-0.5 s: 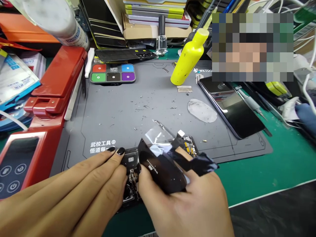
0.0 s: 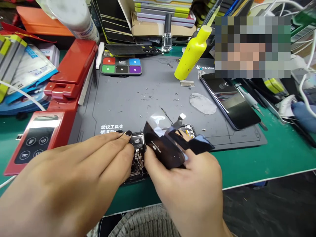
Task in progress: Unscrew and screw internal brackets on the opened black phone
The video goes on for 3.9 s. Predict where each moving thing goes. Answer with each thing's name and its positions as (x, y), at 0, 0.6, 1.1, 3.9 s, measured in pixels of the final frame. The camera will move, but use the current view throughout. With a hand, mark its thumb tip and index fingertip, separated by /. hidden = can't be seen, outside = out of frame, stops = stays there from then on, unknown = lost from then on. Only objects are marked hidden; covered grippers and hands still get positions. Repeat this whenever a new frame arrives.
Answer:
black wireless charging coil cover: (165, 145) (164, 143) (164, 144) (158, 132)
left hand: (121, 175)/(137, 154) (126, 160)/(130, 158) (119, 174)/(134, 154) unknown
right hand: (157, 144)/(155, 161) (157, 147)/(162, 165) (154, 144)/(153, 156) (155, 144)/(152, 144)

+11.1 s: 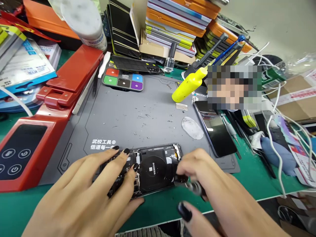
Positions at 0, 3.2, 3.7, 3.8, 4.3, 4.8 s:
silver precision screwdriver: (195, 188) (150, 162) (148, 163) (147, 164) stops
right hand: (183, 192)/(172, 177) (163, 157)/(169, 175) (158, 159)/(162, 174) (157, 157)/(161, 172) (156, 160)/(158, 174) (154, 159)/(162, 169)

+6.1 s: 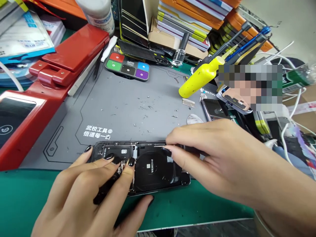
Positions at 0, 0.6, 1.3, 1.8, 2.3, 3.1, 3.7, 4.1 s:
opened black phone: (140, 167) (143, 167) (139, 163) (141, 167) (142, 165) (144, 161) stops
silver precision screwdriver: hidden (211, 141) (210, 151) (146, 223) (136, 225) (222, 119) (253, 132) (279, 82)
left hand: (138, 194)/(136, 174) (113, 196)/(112, 169) (118, 192)/(121, 170) (113, 190)/(120, 171) unknown
right hand: (166, 142)/(177, 158) (190, 132)/(188, 147) (189, 146)/(187, 157) (144, 191)/(136, 180) (142, 182)/(130, 175) (221, 120)/(212, 109) (229, 119)/(247, 128) unknown

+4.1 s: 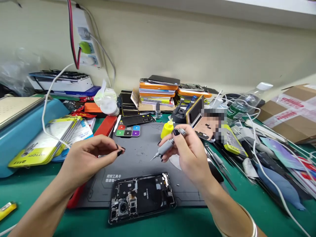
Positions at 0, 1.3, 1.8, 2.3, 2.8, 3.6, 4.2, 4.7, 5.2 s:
silver precision screwdriver: (167, 145) (150, 156) (150, 158) (147, 166) (148, 176) (138, 178) (133, 179) (136, 179) (137, 178)
tiny screw: (122, 150) (130, 160) (130, 160) hidden hidden hidden hidden hidden hidden
left hand: (116, 148)/(116, 152) (128, 156)/(129, 152) (128, 156)/(129, 153) unknown
right hand: (171, 129)/(171, 135) (144, 157)/(156, 158) (145, 159)/(154, 162) (140, 164)/(144, 164) (143, 180)/(144, 180) (136, 179)/(130, 175) (130, 176)/(121, 172) (137, 179)/(125, 185) (136, 176)/(134, 180)

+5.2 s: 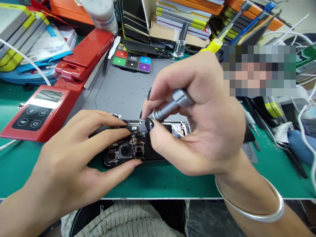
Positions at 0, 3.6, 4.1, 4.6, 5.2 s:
opened black phone: (147, 144) (147, 151) (146, 149) (147, 150) (145, 140)
silver precision screwdriver: (162, 113) hidden hidden (131, 111) (138, 119)
left hand: (136, 148)/(130, 134) (143, 159)/(132, 141) (141, 157)/(132, 139) (140, 156)/(132, 140) (154, 169)/(145, 136)

